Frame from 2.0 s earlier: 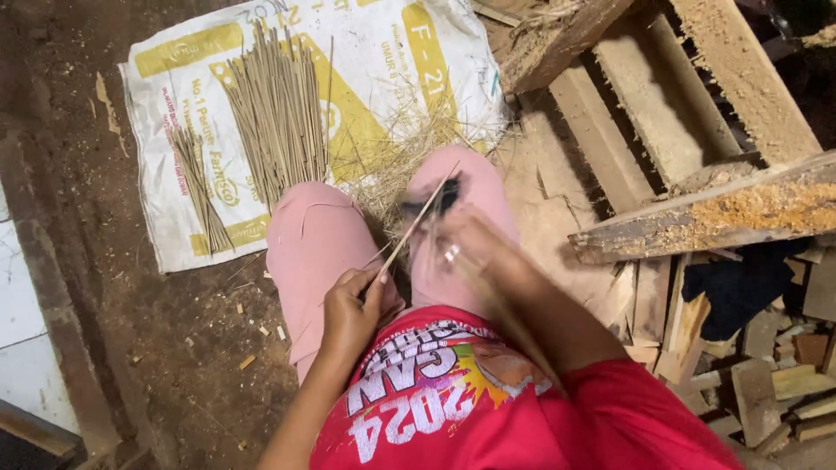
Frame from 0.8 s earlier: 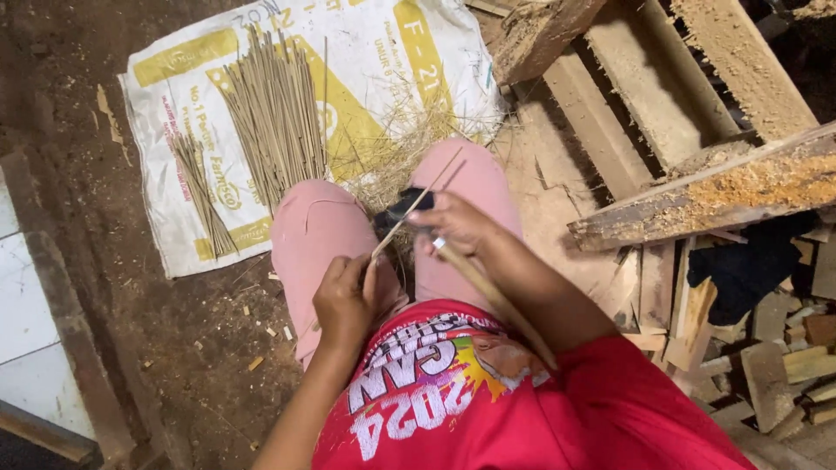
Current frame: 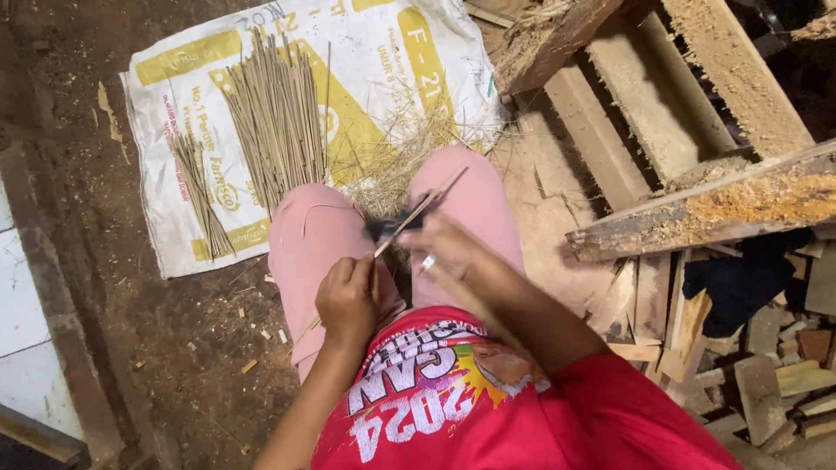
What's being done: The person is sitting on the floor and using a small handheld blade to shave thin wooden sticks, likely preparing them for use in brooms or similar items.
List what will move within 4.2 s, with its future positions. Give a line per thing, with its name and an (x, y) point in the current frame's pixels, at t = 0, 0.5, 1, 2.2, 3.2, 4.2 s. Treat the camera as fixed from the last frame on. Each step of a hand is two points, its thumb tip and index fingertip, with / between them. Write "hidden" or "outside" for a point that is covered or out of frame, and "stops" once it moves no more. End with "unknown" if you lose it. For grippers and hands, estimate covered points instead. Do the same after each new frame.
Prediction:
thin wooden stick: (384, 245) (399, 237) (387, 263) (235, 266) (406, 225) (410, 237)
knife with long wooden handle: (470, 300) (499, 284) (475, 309) (496, 289) (476, 297) (556, 257)
left hand: (370, 262)/(370, 262) (372, 276)/(362, 261) (388, 270)/(389, 269) (260, 244)/(267, 242) (368, 278)/(366, 275) (365, 299)/(367, 295)
right hand: (405, 230)/(402, 229) (442, 195)/(440, 193) (404, 249)/(405, 243) (458, 187)/(436, 198) (414, 225)/(412, 217) (546, 133)/(554, 137)

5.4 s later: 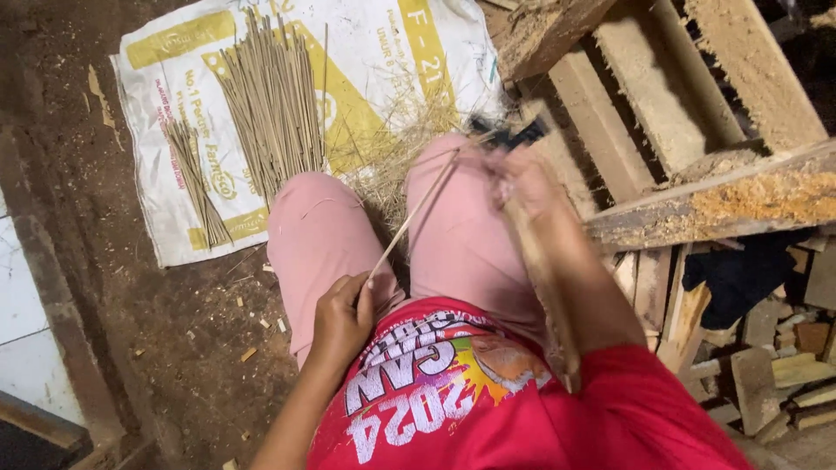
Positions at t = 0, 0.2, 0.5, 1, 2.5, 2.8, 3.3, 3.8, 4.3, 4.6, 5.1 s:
thin wooden stick: (410, 219) (416, 212) (414, 217) (413, 217) (419, 222) (414, 223) (409, 225) (393, 246) (388, 250) (380, 249) (378, 250)
knife with long wooden handle: (539, 261) (470, 304) (543, 249) (538, 241) (527, 246) (487, 294) (491, 290) (492, 281) (503, 268) (472, 295) (500, 264)
left hand: (369, 286)/(374, 280) (378, 274)/(380, 273) (372, 285)/(377, 275) (374, 287)/(385, 275) (369, 293)/(386, 278) (375, 291)/(389, 276) (368, 287)/(389, 278) (376, 276)/(385, 273) (380, 269)/(382, 271) (378, 266)/(376, 267) (372, 268)/(367, 269)
right hand: (486, 155)/(491, 152) (401, 247)/(402, 242) (506, 133)/(504, 129) (499, 128)/(497, 125) (481, 136)/(481, 132) (407, 225)/(412, 223) (418, 226)/(421, 226) (416, 208)/(413, 195) (436, 179)/(434, 181) (393, 230)/(398, 228) (428, 178)/(427, 168)

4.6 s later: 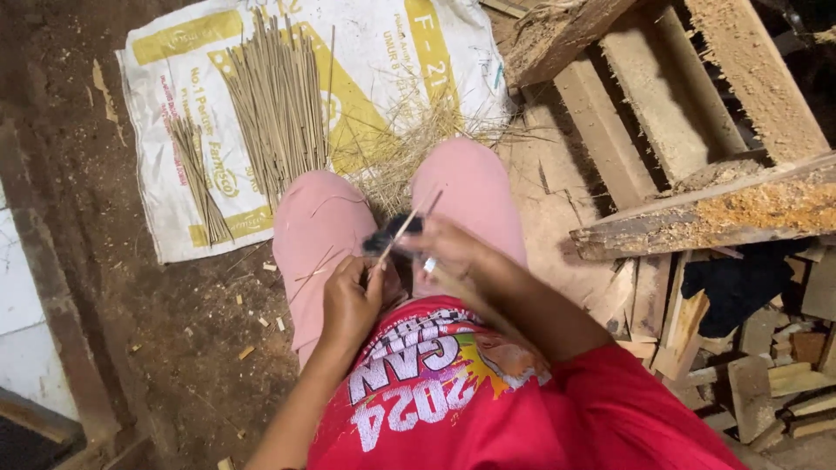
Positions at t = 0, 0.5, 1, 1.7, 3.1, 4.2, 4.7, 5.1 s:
thin wooden stick: (385, 252) (383, 253) (380, 257) (378, 248) (409, 207) (406, 202) (420, 212) (404, 214)
knife with long wooden handle: (475, 302) (504, 272) (504, 266) (465, 303) (501, 268) (460, 298) (523, 253) (468, 303)
left hand: (383, 269)/(381, 270) (376, 270)/(371, 271) (379, 267)/(372, 272) (375, 257)/(370, 259) (366, 274)/(368, 273) (373, 259)/(369, 258) (372, 280)/(372, 277) (377, 273)/(384, 271)
right hand: (399, 234)/(403, 232) (435, 183)/(434, 174) (445, 176)/(445, 178) (395, 245)/(396, 241) (422, 198)/(425, 186) (391, 242)/(387, 236) (477, 150)/(480, 150) (401, 250)/(401, 243)

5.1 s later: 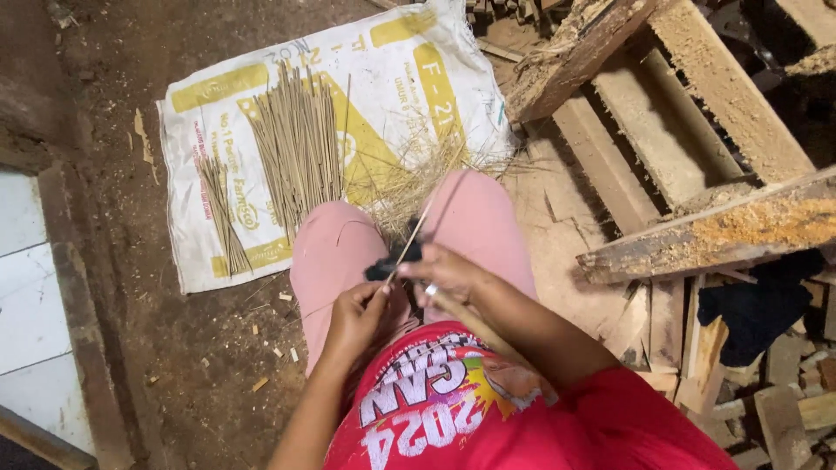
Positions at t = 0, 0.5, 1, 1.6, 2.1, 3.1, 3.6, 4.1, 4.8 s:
thin wooden stick: (411, 239) (412, 228) (417, 253) (415, 251) (412, 252) (400, 244) (403, 252) (398, 262) (402, 280)
knife with long wooden handle: (473, 324) (519, 287) (546, 268) (545, 270) (520, 289) (471, 316) (491, 304) (506, 295) (511, 295)
left hand: (385, 294)/(392, 293) (374, 299)/(377, 296) (374, 310)/(378, 311) (366, 313)/(368, 311) (370, 302)/(369, 301) (372, 279)/(372, 274) (371, 299)/(357, 273) (383, 289)/(385, 289) (390, 304)/(398, 313)
right hand: (408, 272)/(409, 267) (453, 202)/(461, 198) (515, 149)/(519, 149) (506, 165)/(505, 165) (454, 197)/(457, 176) (403, 254)/(399, 249) (428, 229)/(428, 229) (453, 209)/(449, 205) (451, 202)/(451, 192)

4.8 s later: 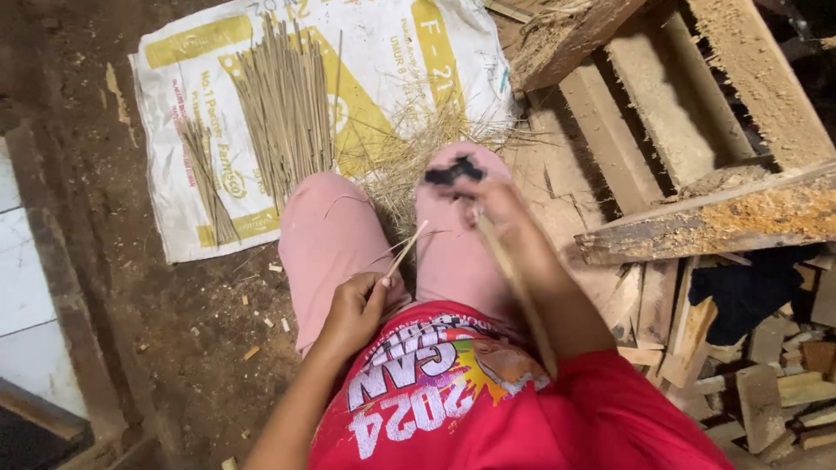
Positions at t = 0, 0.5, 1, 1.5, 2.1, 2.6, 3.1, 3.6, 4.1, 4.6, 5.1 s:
thin wooden stick: (398, 258) (209, 265) (265, 303) (393, 211) (409, 211) (414, 220) (406, 227) (407, 225) (409, 218) (405, 229) (405, 233)
knife with long wooden handle: (512, 274) (513, 270) (484, 288) (512, 270) (524, 249) (508, 260) (492, 284) (501, 276) (495, 283) stops
left hand: (386, 284)/(395, 293) (229, 266)/(257, 250) (337, 239)/(341, 232) (343, 270)/(335, 240) (368, 275)/(372, 277) (377, 277)/(381, 278) (376, 277)/(384, 269) (376, 280)/(383, 273) (375, 279)/(387, 274) (374, 284)/(391, 268) (368, 288)/(388, 278)
right hand: (450, 176)/(450, 164) (467, 180)/(459, 171) (418, 194)/(404, 197) (460, 178)/(461, 176) (484, 141)/(483, 143) (458, 167)/(458, 166) (419, 214)/(423, 208) (426, 201)/(421, 185) (422, 203)/(422, 196) (423, 203)/(421, 192) (432, 209)/(429, 205)

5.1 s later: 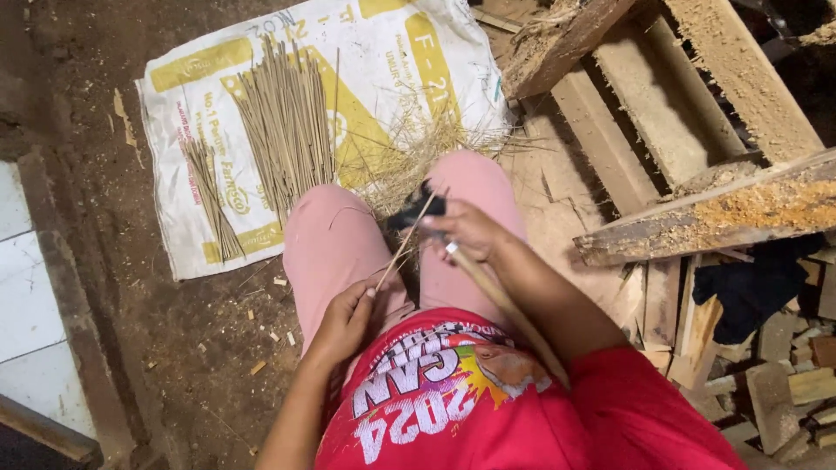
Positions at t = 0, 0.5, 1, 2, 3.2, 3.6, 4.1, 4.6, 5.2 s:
thin wooden stick: (404, 243) (389, 250) (378, 261) (385, 264) (379, 264) (386, 261) (396, 257) (397, 235) (414, 216)
knife with long wooden handle: (495, 291) (489, 288) (494, 289) (499, 286) (488, 297) (516, 286) (507, 292) (509, 285) (488, 298)
left hand: (368, 297)/(387, 287) (376, 280)/(381, 279) (370, 282)/(371, 281) (384, 275)/(380, 279) (378, 268)/(373, 274) (269, 268)/(266, 270) (389, 289)/(398, 272) (349, 286)/(360, 300) (372, 286)/(374, 285)
right hand: (430, 220)/(427, 216) (425, 208)/(422, 207) (426, 208)/(425, 206) (436, 201)/(437, 198) (422, 218)/(420, 211) (495, 165)/(459, 166) (447, 194)/(444, 190) (448, 194)/(442, 182) (421, 229)/(418, 225)

